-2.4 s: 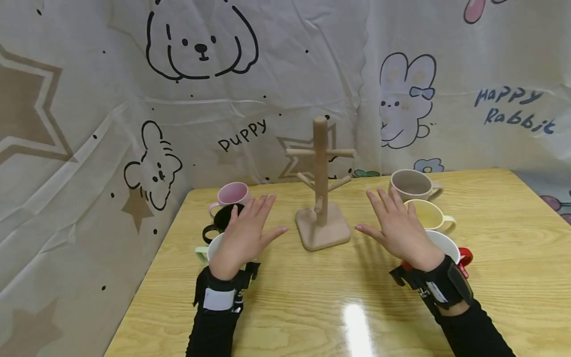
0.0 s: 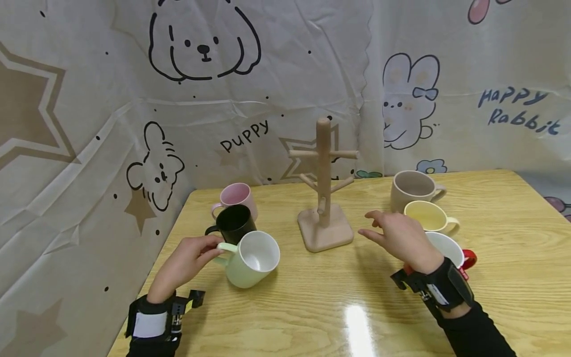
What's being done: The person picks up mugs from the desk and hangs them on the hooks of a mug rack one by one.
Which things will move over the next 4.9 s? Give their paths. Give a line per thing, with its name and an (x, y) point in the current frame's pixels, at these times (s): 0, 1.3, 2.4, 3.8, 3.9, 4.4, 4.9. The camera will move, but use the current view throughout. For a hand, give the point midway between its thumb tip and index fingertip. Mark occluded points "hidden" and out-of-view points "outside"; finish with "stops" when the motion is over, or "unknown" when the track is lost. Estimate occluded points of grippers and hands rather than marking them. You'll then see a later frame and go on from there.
light green ribbed mug: (252, 260) (354, 251) (349, 260) (341, 233) stops
left hand: (223, 247) (308, 235) (306, 245) (257, 216) (260, 220) (267, 227) (273, 233)
right hand: (354, 224) (362, 219) (341, 225) (343, 217) stops

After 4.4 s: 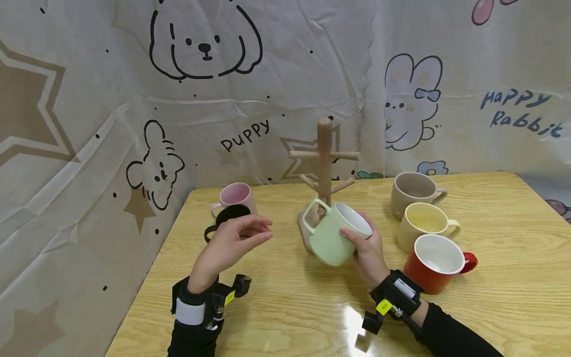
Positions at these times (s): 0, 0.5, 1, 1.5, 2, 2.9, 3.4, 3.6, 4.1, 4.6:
light green ribbed mug: (338, 234) (340, 231) (340, 231) (340, 232) (338, 232) (338, 232) (338, 232) (338, 232) (326, 223) (303, 210)
wooden mug rack: (325, 185) (325, 185) (325, 185) (325, 185) (325, 185) (325, 185) (324, 185) (326, 185) (336, 180) (332, 180)
left hand: (267, 228) (273, 234) (275, 238) (275, 239) (275, 239) (274, 240) (273, 240) stops
right hand: (341, 217) (344, 214) (346, 215) (348, 216) (367, 203) (352, 139) (313, 144) (316, 145) (325, 138) (324, 136)

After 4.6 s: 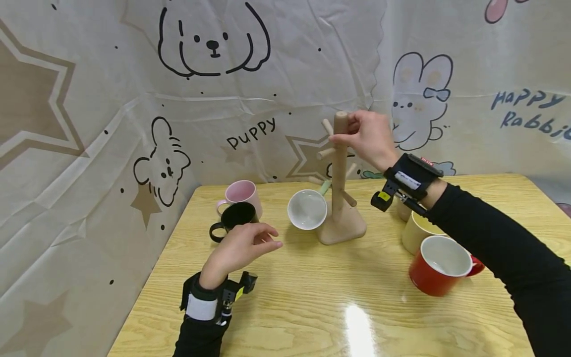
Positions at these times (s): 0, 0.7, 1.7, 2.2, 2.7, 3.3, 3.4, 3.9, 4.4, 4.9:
black mug: (238, 215) (238, 215) (238, 215) (238, 215) (245, 227) (259, 231) (261, 234) (307, 237) (346, 248) (348, 256)
left hand: (274, 238) (275, 239) (213, 214) (212, 217) (215, 229) (225, 224) (227, 225) (262, 227) (299, 236) (304, 242)
right hand: (330, 135) (328, 127) (415, 184) (379, 208) (372, 221) (369, 223) stops

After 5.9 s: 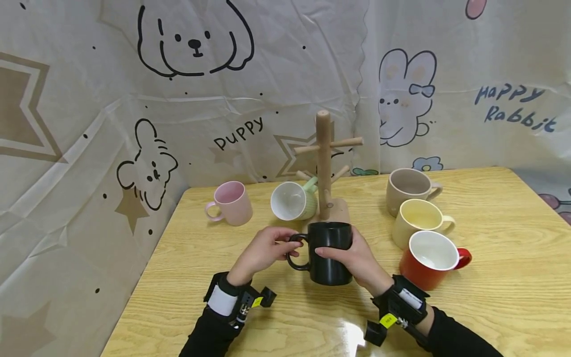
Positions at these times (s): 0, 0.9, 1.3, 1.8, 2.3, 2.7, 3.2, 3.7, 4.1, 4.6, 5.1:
black mug: (330, 253) (347, 230) (348, 228) (346, 225) (342, 219) (339, 218) (338, 219) stops
left hand: (294, 239) (267, 216) (269, 217) (272, 220) (273, 222) (272, 221) (273, 222) (272, 222) (260, 218) stops
right hand: (318, 234) (344, 217) (344, 215) (344, 214) (342, 209) (341, 209) (342, 211) (351, 207) (379, 189) (351, 129) (309, 134)

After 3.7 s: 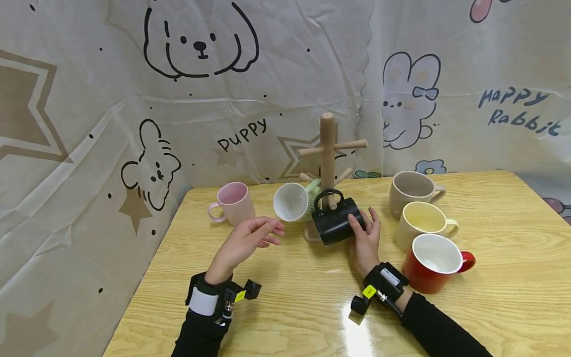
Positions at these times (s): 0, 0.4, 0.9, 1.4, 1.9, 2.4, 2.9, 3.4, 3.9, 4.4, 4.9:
light green ribbed mug: (295, 203) (295, 203) (295, 203) (295, 203) (296, 198) (308, 179) (339, 191) stops
black mug: (338, 221) (338, 222) (338, 222) (338, 222) (334, 225) (312, 223) (295, 208) stops
left hand: (275, 223) (263, 219) (259, 219) (260, 221) (260, 220) (259, 220) (255, 219) (256, 219) (252, 219) (247, 218) (210, 206)
right hand: (354, 209) (382, 191) (355, 131) (313, 135) (316, 138) (315, 138) (309, 135) (309, 120) (365, 161) (404, 193) (365, 234)

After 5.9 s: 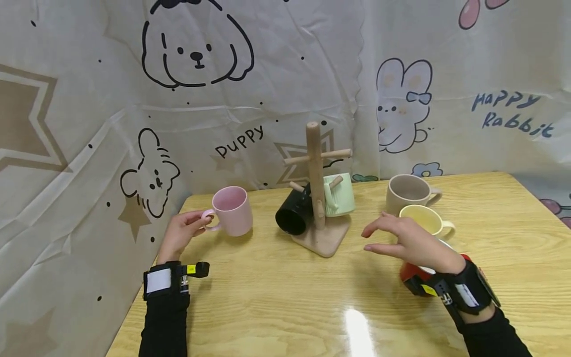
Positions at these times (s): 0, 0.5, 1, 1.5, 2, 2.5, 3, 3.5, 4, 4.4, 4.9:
pink mug: (233, 211) (266, 223) (329, 232) (341, 254) (344, 257) (342, 258) (339, 243) (338, 238) (332, 231) (329, 229) (327, 228)
left hand: (209, 214) (234, 226) (290, 228) (303, 240) (307, 243) (305, 241) (262, 212) (257, 214) (260, 216) stops
right hand: (356, 240) (355, 241) (358, 238) (366, 216) (342, 231) (330, 238) (335, 232) (335, 225) (330, 222) (328, 226) (336, 223)

